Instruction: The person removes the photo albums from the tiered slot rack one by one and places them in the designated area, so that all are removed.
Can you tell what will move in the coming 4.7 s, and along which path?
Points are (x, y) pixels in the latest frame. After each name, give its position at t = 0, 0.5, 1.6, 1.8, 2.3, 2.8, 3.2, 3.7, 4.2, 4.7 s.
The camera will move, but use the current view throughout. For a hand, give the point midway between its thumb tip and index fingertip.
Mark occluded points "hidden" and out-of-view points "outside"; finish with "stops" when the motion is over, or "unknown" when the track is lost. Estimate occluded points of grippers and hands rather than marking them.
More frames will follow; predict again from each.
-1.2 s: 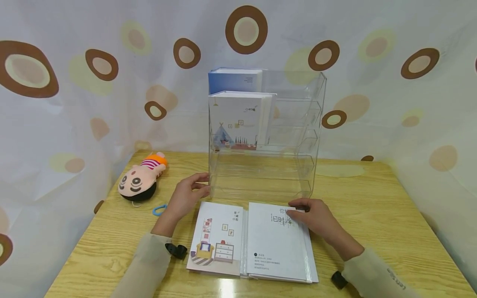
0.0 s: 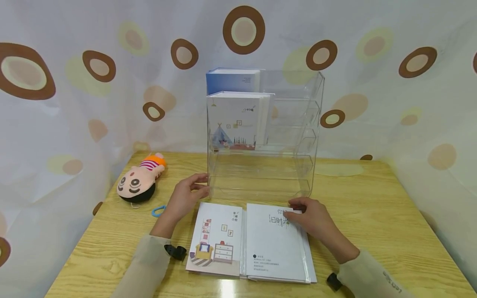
right hand: (289, 206) (290, 206) (293, 200) (290, 194) (288, 169) (286, 145) (280, 126) (271, 105) (263, 99) (259, 99)

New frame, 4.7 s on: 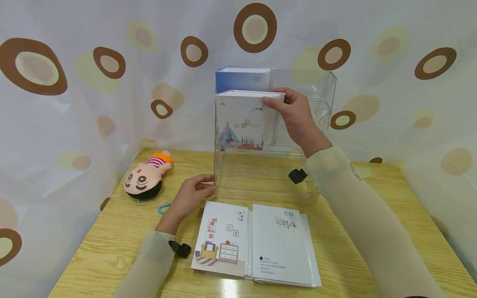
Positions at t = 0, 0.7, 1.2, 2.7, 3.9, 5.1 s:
white photo album with blue tent illustration: (247, 122) (246, 122) (247, 122) (249, 116) (257, 112) (272, 117)
right hand: (268, 98) (266, 99) (267, 97) (271, 92) (280, 86) (301, 90)

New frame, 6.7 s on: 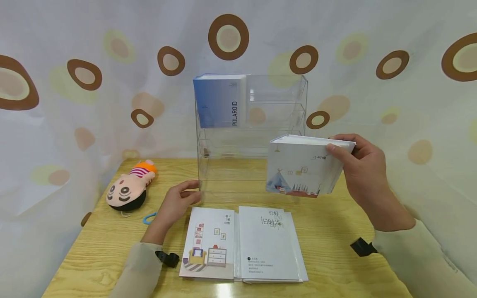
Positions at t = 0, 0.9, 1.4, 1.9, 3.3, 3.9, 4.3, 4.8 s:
white photo album with blue tent illustration: (304, 167) (329, 202) (337, 217) (339, 228) (336, 237) (333, 239) (331, 240) (328, 242)
right hand: (330, 143) (353, 178) (359, 191) (361, 199) (350, 201) (342, 201) (337, 203) (328, 205)

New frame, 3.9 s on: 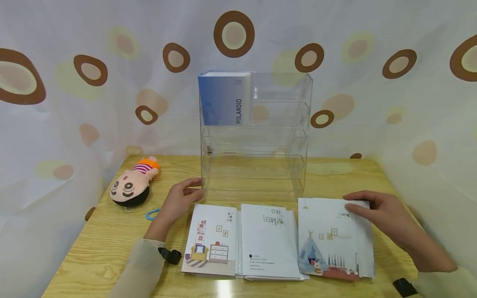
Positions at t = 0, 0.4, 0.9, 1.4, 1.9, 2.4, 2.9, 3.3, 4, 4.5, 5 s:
white photo album with blue tent illustration: (335, 238) (333, 239) (330, 241) (330, 241) (330, 240) (318, 239) stops
right hand: (346, 201) (340, 202) (331, 205) (328, 206) (330, 206) (331, 206) (333, 206) (334, 203) (328, 160) (304, 127) (280, 102)

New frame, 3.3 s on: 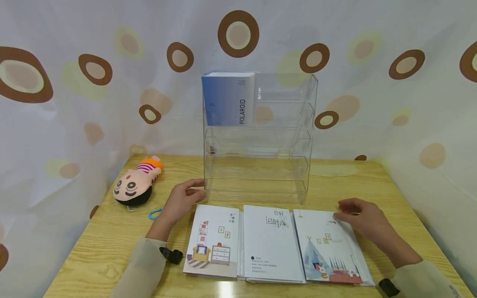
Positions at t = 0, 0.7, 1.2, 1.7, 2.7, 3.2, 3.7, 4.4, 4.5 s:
right hand: (338, 205) (332, 162) (309, 128) (285, 103) (256, 79) (246, 80) stops

